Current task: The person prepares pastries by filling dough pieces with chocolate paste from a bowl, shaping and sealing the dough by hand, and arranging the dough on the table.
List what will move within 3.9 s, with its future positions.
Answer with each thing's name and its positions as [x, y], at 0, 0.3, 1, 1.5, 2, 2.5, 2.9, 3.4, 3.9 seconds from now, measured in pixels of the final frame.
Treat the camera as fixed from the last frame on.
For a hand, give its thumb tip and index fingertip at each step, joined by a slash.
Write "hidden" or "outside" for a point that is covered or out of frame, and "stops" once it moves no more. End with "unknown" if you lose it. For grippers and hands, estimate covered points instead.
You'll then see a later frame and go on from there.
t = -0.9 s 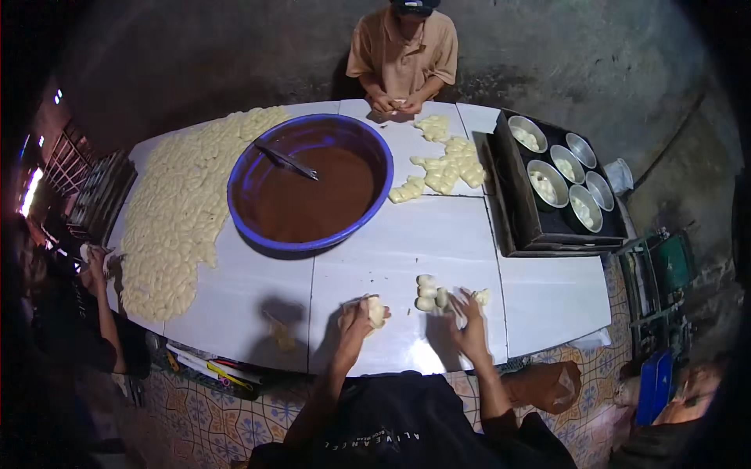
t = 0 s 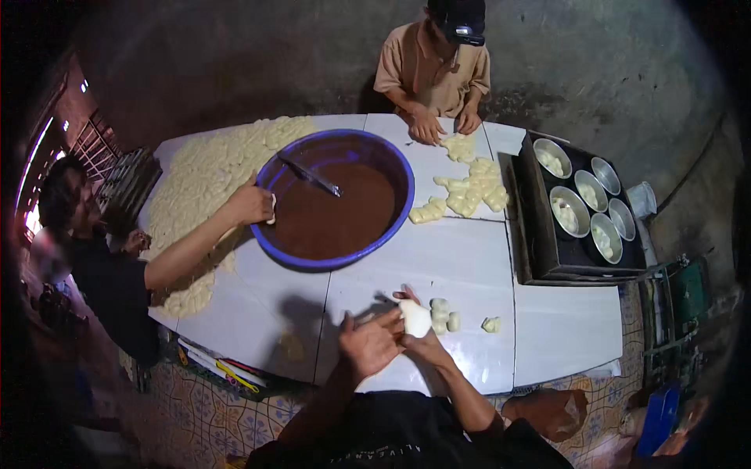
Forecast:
pale dough piece: [414, 318] [354, 212] [399, 301] [419, 332] [418, 338] [457, 301] stops
pale dough piece: [490, 325] [490, 325] [490, 325] [490, 325] [490, 325] [490, 325] [462, 328] [416, 330] [430, 307]
left hand: [358, 301]/[398, 299] [361, 208]/[360, 229] [390, 313]/[393, 296] [409, 333]/[411, 325] [412, 341]/[409, 326] [408, 330]/[407, 316] [402, 332]/[404, 325] [415, 326]/[418, 316] [354, 302]/[419, 295]
right hand: [405, 340]/[405, 288] [413, 318]/[421, 276] [405, 313]/[402, 298] [416, 335]/[415, 318] [417, 334]/[415, 321] [458, 312]/[458, 297] [473, 316]/[477, 303] [420, 327]/[417, 318] [428, 328]/[404, 291]

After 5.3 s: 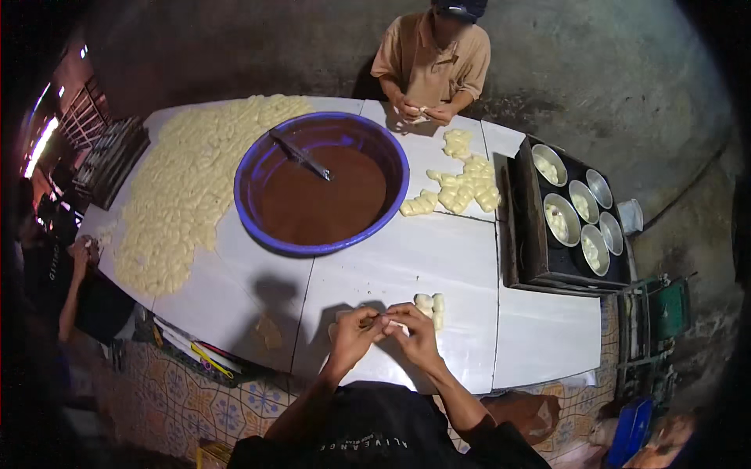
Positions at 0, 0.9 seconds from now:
left hand: [388, 318]/[386, 316] [405, 299]/[399, 288]
right hand: [388, 323]/[385, 309] [426, 333]/[421, 294]

